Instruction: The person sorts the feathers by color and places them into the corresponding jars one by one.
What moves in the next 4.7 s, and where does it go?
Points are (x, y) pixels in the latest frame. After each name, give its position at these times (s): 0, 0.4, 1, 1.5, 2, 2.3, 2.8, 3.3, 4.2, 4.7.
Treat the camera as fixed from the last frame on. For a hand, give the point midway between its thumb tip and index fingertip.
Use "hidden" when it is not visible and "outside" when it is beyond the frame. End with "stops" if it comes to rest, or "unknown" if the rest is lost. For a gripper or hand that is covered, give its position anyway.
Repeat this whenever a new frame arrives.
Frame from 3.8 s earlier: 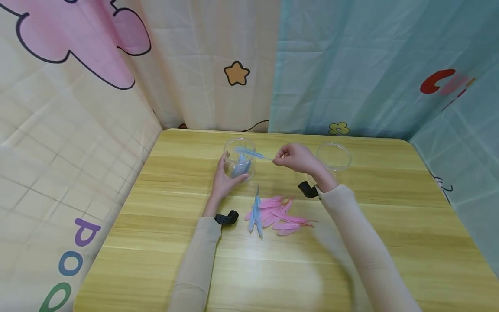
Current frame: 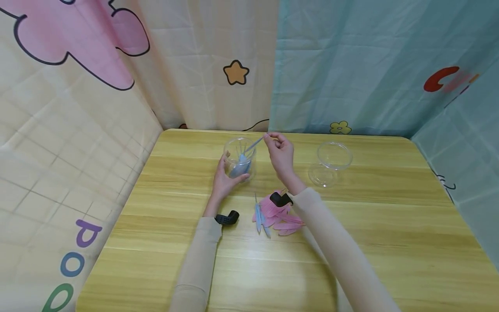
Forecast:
light blue feather: (253, 146) (248, 153) (243, 166) hidden hidden hidden hidden hidden hidden hidden
light blue feather: (266, 226) (266, 226) (266, 226) (266, 226) (270, 225) (270, 223) (264, 213) (254, 175) (245, 164) hidden
right hand: (263, 136) (255, 142) (258, 172) (263, 207) (260, 211) (259, 209) (257, 198) (256, 158) (252, 148) (255, 187)

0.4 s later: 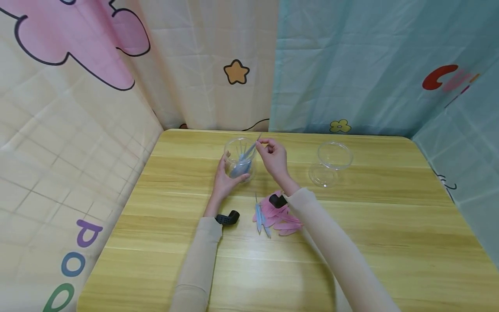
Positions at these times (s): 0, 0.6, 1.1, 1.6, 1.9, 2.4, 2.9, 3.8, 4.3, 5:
light blue feather: (249, 153) (244, 166) hidden hidden hidden hidden hidden hidden hidden hidden
light blue feather: (266, 226) (266, 226) (266, 226) (271, 225) (271, 223) (264, 212) (254, 175) (246, 164) hidden hidden
right hand: (255, 142) (258, 172) (263, 207) (260, 211) (259, 209) (257, 197) (257, 158) (252, 148) (256, 187) (253, 203)

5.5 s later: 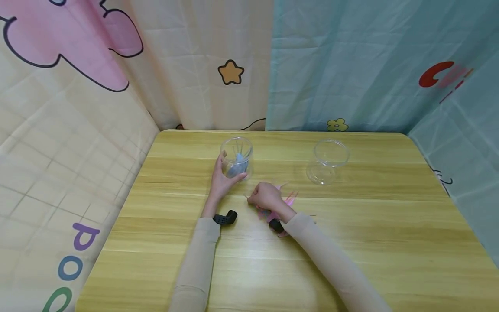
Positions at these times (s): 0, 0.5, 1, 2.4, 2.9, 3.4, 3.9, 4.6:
light blue feather: (263, 212) (262, 214) (252, 194) (243, 163) hidden hidden hidden hidden
right hand: (249, 204) (249, 204) (248, 175) (256, 144) (277, 144) (315, 142) (344, 144) (339, 153)

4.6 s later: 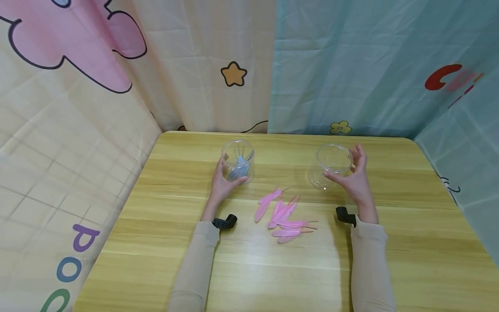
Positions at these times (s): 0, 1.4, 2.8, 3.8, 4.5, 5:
pink feather: (262, 210) (262, 210) (262, 210) (261, 214) (297, 184) (321, 153)
right hand: (342, 158) (332, 165) stops

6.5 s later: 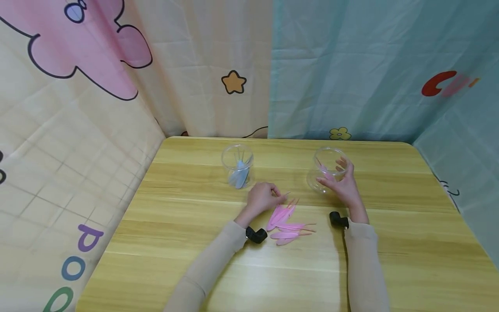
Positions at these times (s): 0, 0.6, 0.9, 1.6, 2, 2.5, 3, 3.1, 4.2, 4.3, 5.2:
pink feather: (275, 201) (275, 203) (275, 205) (272, 216) (273, 214) (293, 190) (281, 211) (278, 214) (291, 194) (296, 187) (320, 157)
pink feather: (276, 217) (276, 217) (276, 217) hidden hidden (303, 178) (295, 203) (293, 208) (284, 216) stops
left hand: (281, 199) (281, 202) (280, 202) (280, 203) (280, 198) (297, 171) (291, 194) (289, 199) (296, 172) (300, 162) (313, 135)

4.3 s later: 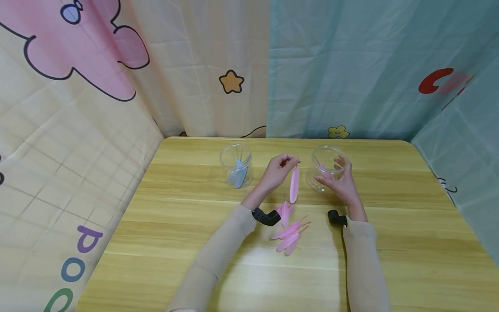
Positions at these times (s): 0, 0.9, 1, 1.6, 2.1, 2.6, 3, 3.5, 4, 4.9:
pink feather: (294, 185) (318, 156) (319, 157) (318, 157) (324, 173) hidden hidden hidden hidden hidden
pink feather: (285, 215) (285, 215) (285, 215) (285, 215) (285, 215) (285, 215) (275, 215) (272, 215) (275, 213) (317, 162)
left hand: (298, 161) (311, 134) (311, 137) (310, 139) (297, 164) (286, 198) (287, 203) (286, 202) (285, 200) (312, 144)

